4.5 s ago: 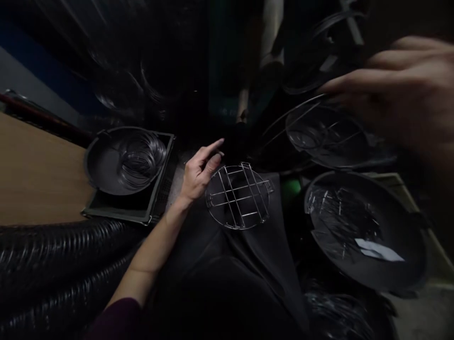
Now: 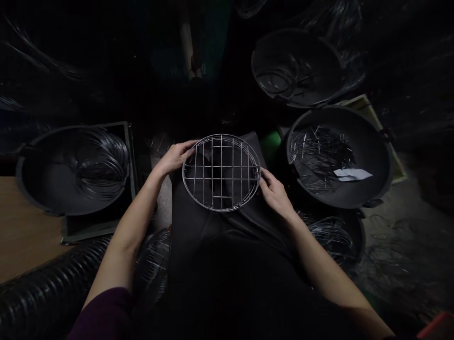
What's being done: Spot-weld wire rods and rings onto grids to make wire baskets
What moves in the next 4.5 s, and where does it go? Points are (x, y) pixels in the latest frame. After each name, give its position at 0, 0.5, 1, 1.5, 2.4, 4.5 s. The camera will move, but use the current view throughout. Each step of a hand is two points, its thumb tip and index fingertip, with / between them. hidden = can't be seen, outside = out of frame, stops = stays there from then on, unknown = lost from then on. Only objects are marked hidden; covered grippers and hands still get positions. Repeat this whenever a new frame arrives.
round wire grid basket: (221, 173) (223, 163) (224, 163) (233, 154) (221, 163) (217, 151)
thin wire ring: (221, 173) (221, 164) (222, 167) (224, 163) (220, 166) hidden
left hand: (198, 149)/(202, 143) (194, 146)/(196, 138) (194, 150)/(195, 141) (193, 151)/(194, 143) (193, 149)/(195, 138) (217, 166)/(209, 125)
right hand: (258, 176)/(254, 166) (252, 162)/(252, 154) (252, 172)/(251, 164) (238, 197)/(250, 177) (257, 161)/(253, 151) (292, 149)/(289, 149)

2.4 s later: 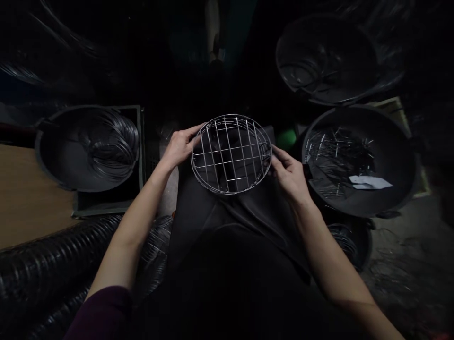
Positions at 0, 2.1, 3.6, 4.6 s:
round wire grid basket: (231, 155) (227, 142) (223, 97) (217, 90)
short wire rod: hidden (329, 145) (219, 68) hidden
left hand: (205, 135)/(208, 124) (228, 156)/(226, 110) (205, 101)/(204, 49) (201, 78)/(197, 31)
right hand: (272, 154)/(268, 144) (311, 146)/(306, 146) (225, 90)/(216, 83) (235, 49)/(241, 59)

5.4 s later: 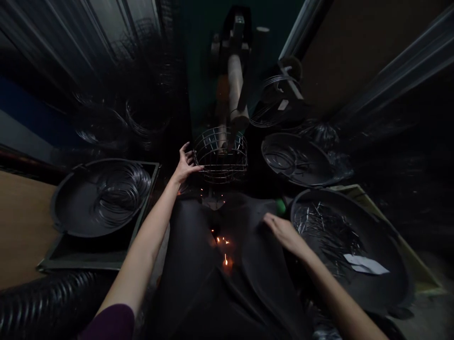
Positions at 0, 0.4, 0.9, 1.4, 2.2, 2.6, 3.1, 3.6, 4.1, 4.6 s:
round wire grid basket: (221, 157) (216, 176) (229, 173) (228, 177) (226, 169) (222, 166) (223, 157) (221, 152) (219, 151) (221, 179)
short wire rod: hidden (234, 194) (229, 171) (228, 171) hidden hidden hidden hidden hidden hidden
left hand: (203, 167)/(187, 143) (208, 190)/(203, 162) (220, 185)/(221, 163) (221, 185)/(220, 164) (221, 173)/(220, 153) (220, 165)/(218, 146) (215, 164)/(206, 132) (209, 171)/(193, 143) (205, 176)/(187, 144) (210, 194)/(193, 160)
right hand: (266, 215)/(263, 223) (239, 203)/(237, 198) (230, 184)/(225, 175) (229, 183)/(225, 177) (231, 173)/(226, 164) (236, 161)/(235, 161) (265, 168)/(263, 162) (291, 223)/(296, 227) (318, 222)/(319, 225) (308, 208)/(305, 218)

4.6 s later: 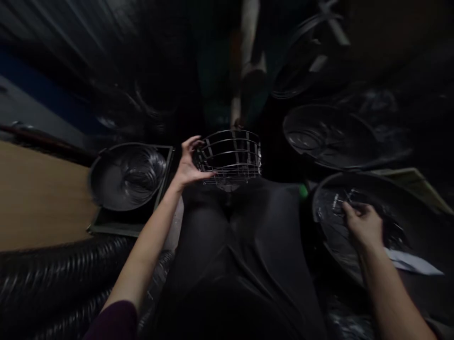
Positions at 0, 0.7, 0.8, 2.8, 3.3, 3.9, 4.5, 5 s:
round wire grid basket: (228, 157) (233, 158) (234, 155) hidden (232, 164) (235, 150) (236, 146) (234, 143)
short wire rod: (350, 199) (235, 152) (236, 149) hidden hidden hidden hidden hidden
short wire rod: hidden hidden hidden hidden (244, 169) (236, 143) (238, 139) hidden
left hand: (216, 173)/(197, 137) (224, 173)/(224, 147) (224, 170)/(225, 143) unknown
right hand: (332, 189)/(327, 200) (238, 168)/(231, 159) (239, 164)/(231, 155) (277, 210)/(275, 210) (240, 176)/(237, 176) (238, 158)/(233, 147) (243, 155)/(235, 146) (244, 151)/(235, 142)

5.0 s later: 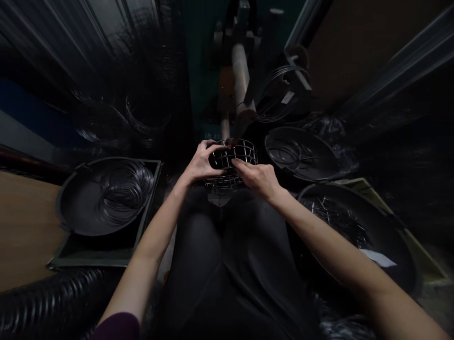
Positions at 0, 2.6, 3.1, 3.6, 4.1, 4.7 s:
round wire grid basket: (231, 163) hidden hidden (231, 168) (233, 183) (232, 168)
short wire rod: hidden hidden hidden (291, 214) (239, 188) (234, 161)
right hand: (240, 171)/(232, 162) (322, 232)/(316, 227) (322, 213)/(317, 214) (299, 215)/(296, 216) (236, 189)/(235, 185) (236, 176)/(230, 168)

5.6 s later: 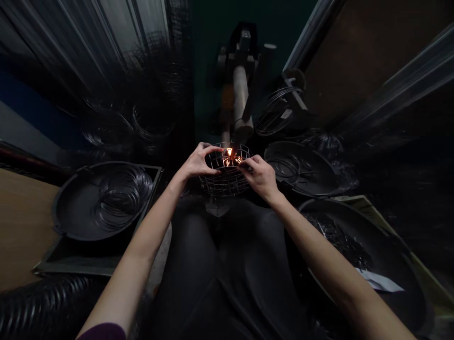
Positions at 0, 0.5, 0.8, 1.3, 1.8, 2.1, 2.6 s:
round wire grid basket: (226, 170) (226, 161) (222, 163) (223, 162) (222, 184) (229, 185) (228, 175)
left hand: (219, 172)/(221, 150) (218, 169)/(208, 135) (211, 177)/(197, 146) (209, 178)/(194, 148) (210, 197)/(215, 173) (221, 195)/(223, 172) (223, 184)/(227, 161)
right hand: (239, 165)/(240, 166) (273, 157)/(257, 165) (268, 232)/(269, 239) (263, 221)/(262, 205) (223, 191)/(222, 187) (235, 194)/(229, 185) (236, 181)/(231, 176)

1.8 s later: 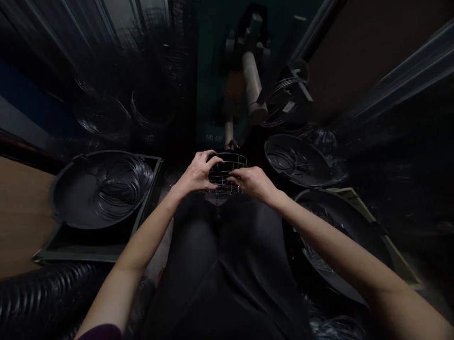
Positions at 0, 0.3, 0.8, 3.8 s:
round wire grid basket: (228, 173) (235, 173) (234, 164) outside
left hand: (216, 185)/(222, 162) (226, 183)/(230, 161) (229, 173)/(233, 150) (78, 334)/(80, 331)
right hand: (229, 179)/(227, 175) (241, 182)/(234, 174) (242, 170)/(236, 165) unknown

